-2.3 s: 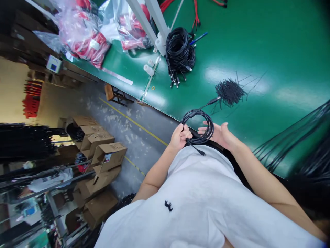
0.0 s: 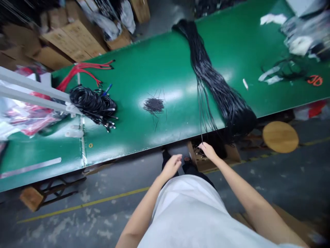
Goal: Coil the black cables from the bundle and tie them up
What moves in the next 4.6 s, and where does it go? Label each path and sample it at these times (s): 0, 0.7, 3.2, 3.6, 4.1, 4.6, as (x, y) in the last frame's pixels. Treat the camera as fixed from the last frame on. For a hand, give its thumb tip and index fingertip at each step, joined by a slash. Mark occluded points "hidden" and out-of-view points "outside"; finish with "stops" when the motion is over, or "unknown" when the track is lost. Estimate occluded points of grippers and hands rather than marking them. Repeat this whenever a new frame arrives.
black cable: (202, 134) (227, 114) (187, 186) (154, 196) (177, 228) (141, 206)
left hand: (178, 162)/(181, 156) (175, 178)/(177, 171) (161, 209)/(167, 209) (115, 223)/(124, 217) (170, 234)/(179, 226) (122, 227)/(132, 218)
right hand: (201, 144)/(201, 148) (229, 101)/(228, 101) unknown

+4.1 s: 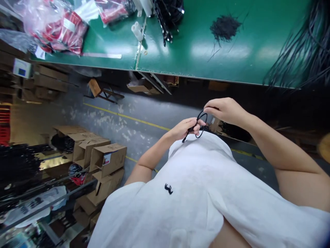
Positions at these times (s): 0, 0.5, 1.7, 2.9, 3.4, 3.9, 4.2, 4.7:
black cable: (201, 124) (175, 106) (169, 111) (206, 119) (210, 117) (161, 100) (190, 104) (198, 121)
left hand: (198, 119)/(202, 125) (162, 104)/(170, 102) (154, 98)/(161, 95) (208, 113)/(209, 117) (196, 106)/(203, 113) (142, 98)/(145, 99) (201, 110)/(199, 114) (196, 114)/(201, 117)
right hand: (203, 109)/(204, 112) (223, 128)/(222, 129) (229, 111)/(227, 115) (221, 103)/(220, 110) unknown

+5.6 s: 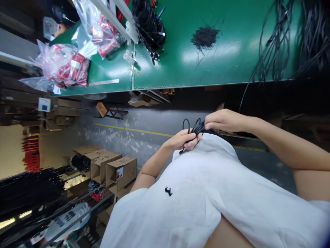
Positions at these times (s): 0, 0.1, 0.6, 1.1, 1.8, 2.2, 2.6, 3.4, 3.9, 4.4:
black cable: (195, 129) (194, 131) (186, 125) (177, 124) (194, 133) (190, 144) (182, 142) (185, 98) (187, 95) (178, 83)
black twist tie: hidden hidden hidden hidden hidden hidden hidden hidden (217, 47) (228, 52)
left hand: (195, 135)/(199, 140) (181, 128)/(185, 136) (195, 128)/(198, 130) (152, 118)/(160, 121) (198, 139)/(202, 142) (192, 148)/(195, 154) (181, 146)/(186, 150) (185, 92)/(191, 103) (189, 97)/(191, 104) (179, 80)/(187, 87)
right hand: (206, 122)/(211, 126) (225, 105)/(225, 111) (203, 134)/(207, 137) (249, 108)/(250, 106) (207, 128)/(210, 129) (195, 139)/(193, 140) (184, 144)/(181, 139) (187, 99)/(184, 102) (217, 45)/(220, 48) (228, 51)/(227, 50)

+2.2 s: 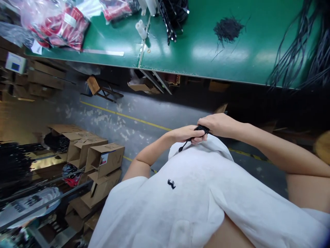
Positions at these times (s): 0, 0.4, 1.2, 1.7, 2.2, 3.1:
black cable: (201, 131) (191, 128) (204, 83) (201, 84) (197, 66) (187, 82)
black twist tie: hidden hidden hidden (235, 44) (247, 51) (191, 83)
left hand: (207, 133)/(205, 141) (192, 130)/(193, 138) (209, 73)/(209, 89) (205, 85)/(204, 93) (200, 63)/(204, 74) (188, 73)/(190, 79)
right hand: (204, 128)/(200, 129) (194, 130)/(189, 127) (206, 83)/(200, 88) (236, 42)/(238, 46) (247, 49)/(246, 49) (189, 82)/(189, 87)

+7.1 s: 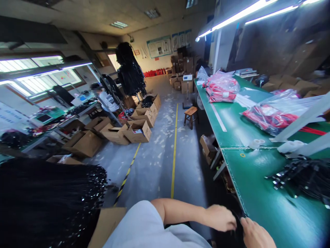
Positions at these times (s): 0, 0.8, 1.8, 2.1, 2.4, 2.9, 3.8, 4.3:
black cable: (238, 229) (250, 217) (268, 245) (277, 240) outside outside (310, 175) (323, 173)
left hand: (237, 233)/(239, 230) (245, 214)/(233, 214) (254, 209)/(267, 223) (273, 212)/(276, 222) outside (312, 159)/(319, 168) (296, 166)/(302, 157) (304, 163)/(304, 154)
right hand: (249, 228)/(240, 227) (248, 231)/(242, 237) outside/(278, 247) outside/(289, 246) outside (260, 237)/(252, 234) (300, 195)/(285, 188) (296, 199)/(287, 196)

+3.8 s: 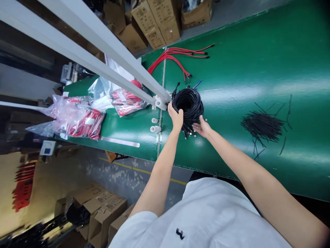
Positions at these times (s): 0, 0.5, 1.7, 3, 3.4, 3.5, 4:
left hand: (179, 111)/(172, 102) (177, 106)/(169, 100) (292, 242)/(293, 234) (196, 241)/(198, 239) outside outside outside
right hand: (201, 116)/(196, 119) (204, 121)/(201, 122) outside unknown

